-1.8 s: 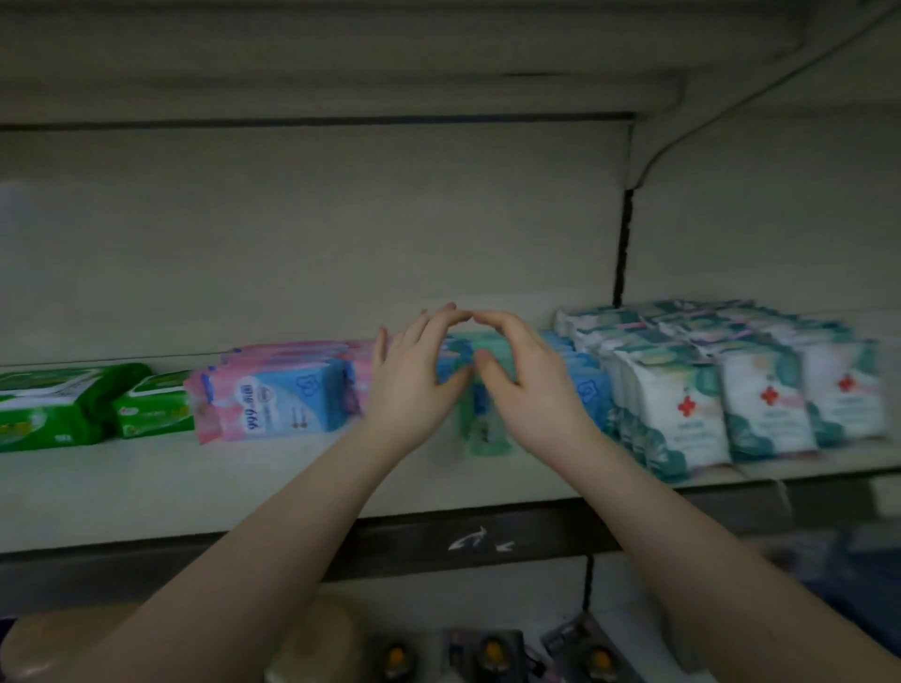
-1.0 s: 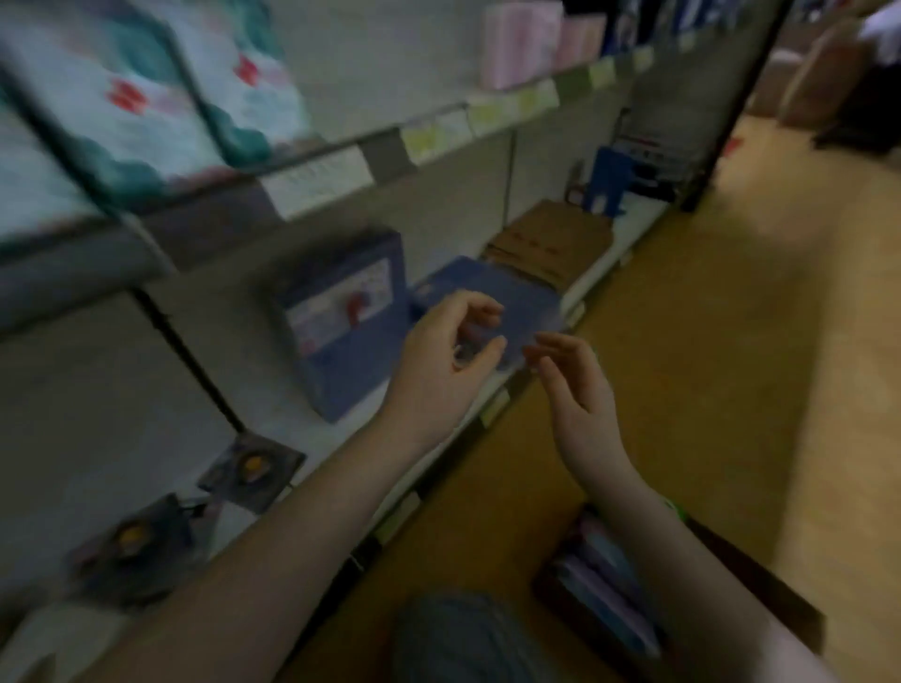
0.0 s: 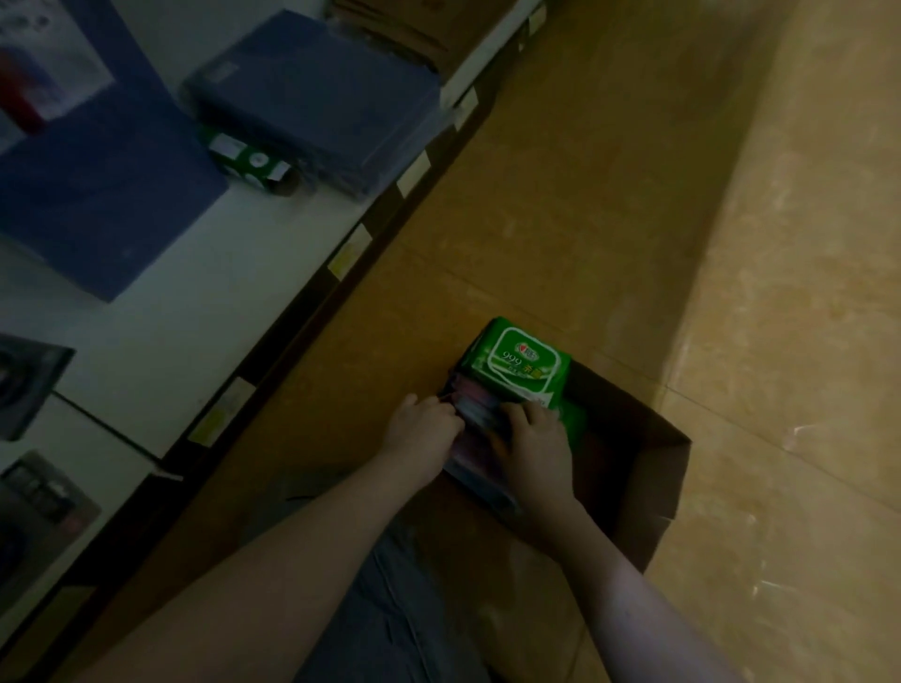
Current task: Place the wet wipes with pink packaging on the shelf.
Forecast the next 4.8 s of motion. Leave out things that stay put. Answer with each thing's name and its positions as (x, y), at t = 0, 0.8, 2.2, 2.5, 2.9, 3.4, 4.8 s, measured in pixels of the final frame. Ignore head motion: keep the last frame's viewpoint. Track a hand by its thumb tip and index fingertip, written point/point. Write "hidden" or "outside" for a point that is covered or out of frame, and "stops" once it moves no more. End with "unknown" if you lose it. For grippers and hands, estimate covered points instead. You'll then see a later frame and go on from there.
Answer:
pink and blue wet wipes pack: (476, 462) (454, 380) hidden hidden hidden hidden hidden
left hand: (451, 430)/(464, 422) (416, 353)/(423, 366) unknown
right hand: (493, 431)/(504, 407) (541, 408)/(541, 398) unknown

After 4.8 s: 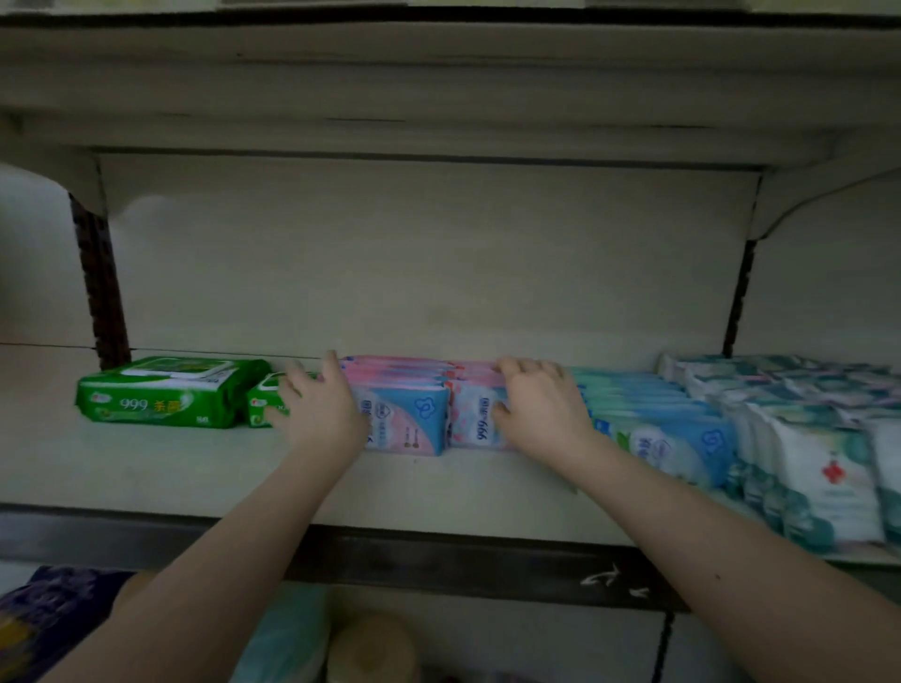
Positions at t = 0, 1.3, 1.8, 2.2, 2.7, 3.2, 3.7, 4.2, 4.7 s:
left hand: (367, 409)/(328, 357) outside unknown
right hand: (498, 396)/(498, 361) outside unknown

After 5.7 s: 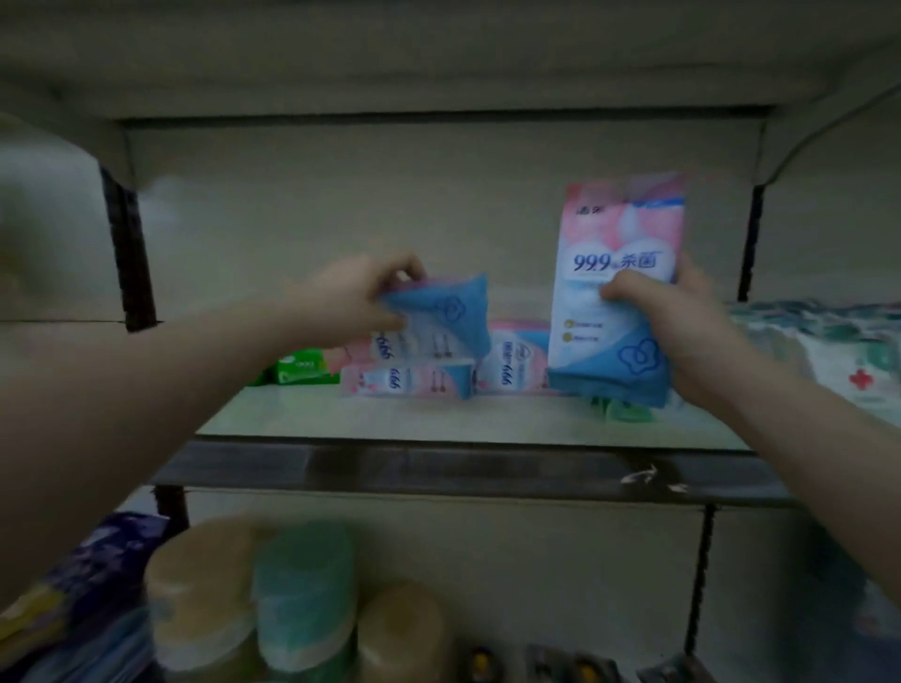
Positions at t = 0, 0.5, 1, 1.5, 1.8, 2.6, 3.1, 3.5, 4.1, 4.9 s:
pink and blue wet wipes pack: (422, 324) (398, 365) (388, 363) (390, 363) (390, 365) (395, 373) stops
pink and blue wet wipes pack: (617, 289) (555, 329) (528, 368) (513, 363) (512, 362) (489, 364) stops
left hand: (407, 322)/(425, 291) (390, 345)/(407, 313) (391, 353)/(406, 311) (395, 356)/(406, 309) (412, 357)/(416, 304) (821, 409)/(806, 356) outside unknown
right hand: (598, 286)/(604, 259) (527, 313)/(520, 263) (509, 341)/(479, 329) (512, 348)/(492, 323) (502, 353)/(494, 324) (843, 404)/(856, 384) outside unknown

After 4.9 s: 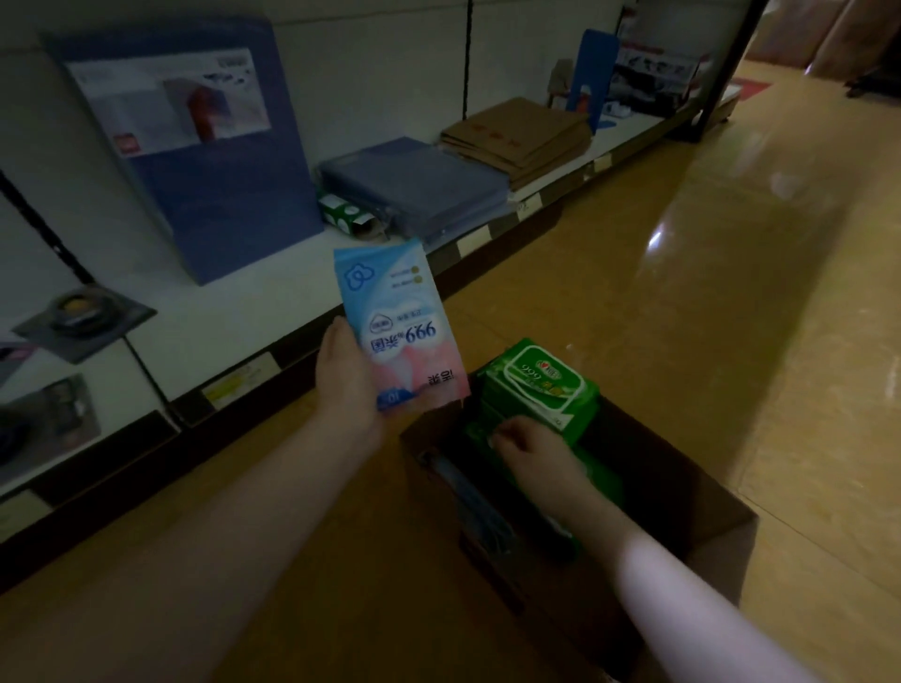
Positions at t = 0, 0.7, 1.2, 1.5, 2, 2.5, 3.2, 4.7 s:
pink and blue wet wipes pack: (401, 328) (386, 355) (338, 167) outside hidden hidden hidden hidden
pink and blue wet wipes pack: hidden (462, 452) (466, 310) (345, 129) outside hidden hidden hidden
left hand: (348, 312)/(382, 309) (376, 332)/(366, 332) (321, 123)/(308, 136) outside unknown
right hand: (496, 432)/(488, 430) (471, 459)/(482, 449) (451, 263)/(452, 260) (279, 25)/(298, 54) unknown

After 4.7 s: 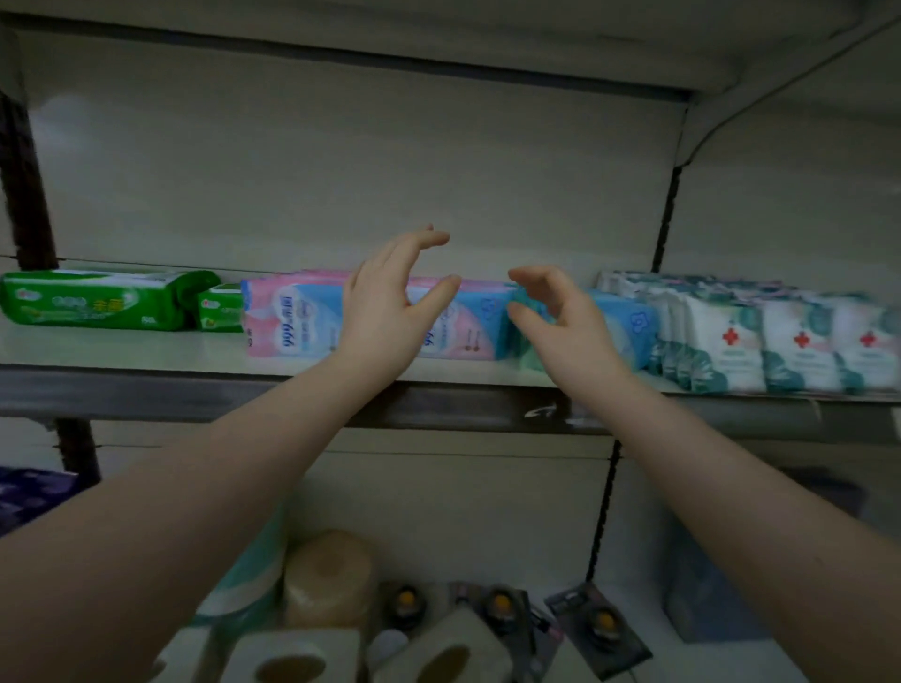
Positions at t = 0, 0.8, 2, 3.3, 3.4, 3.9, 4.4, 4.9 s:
pink and blue wet wipes pack: hidden hidden outside outside outside (578, 299) (455, 326) (460, 325)
left hand: (459, 274)/(451, 235) outside outside outside outside (508, 286)/(471, 258) (416, 321)/(376, 286) (441, 330)/(433, 327)
right hand: (509, 303)/(504, 272) outside outside outside outside (606, 315)/(658, 290) (501, 322)/(513, 285) (488, 325)/(485, 324)

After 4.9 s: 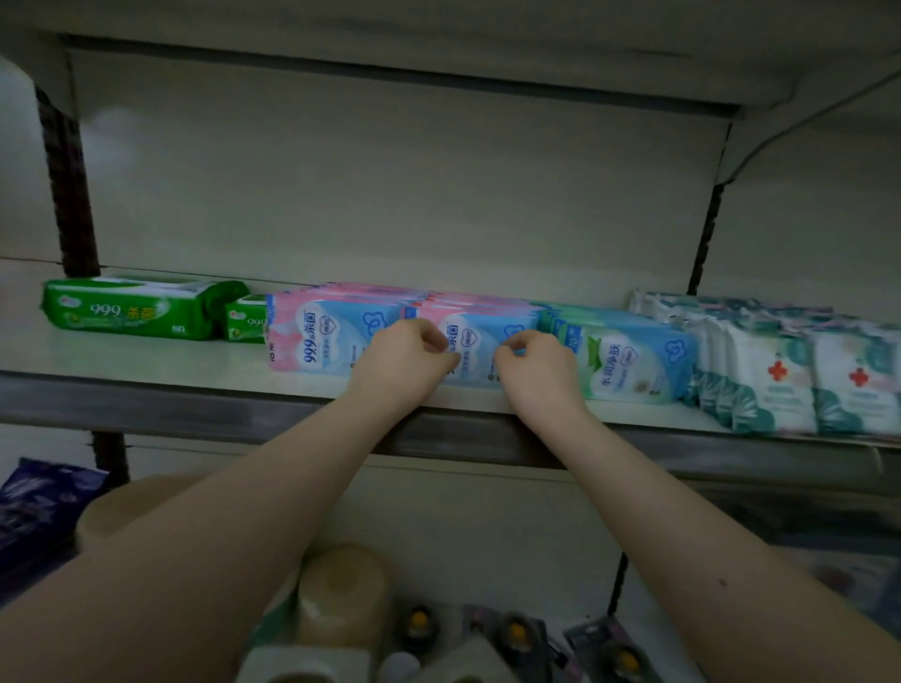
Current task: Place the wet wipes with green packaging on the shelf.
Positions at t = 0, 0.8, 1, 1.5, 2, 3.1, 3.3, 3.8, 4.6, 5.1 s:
green wet wipes pack: outside outside outside outside outside outside outside outside outside (753, 479)
left hand: (456, 348)/(448, 345) (836, 453)/(840, 466) outside outside unknown
right hand: (505, 345)/(502, 344) outside outside outside unknown

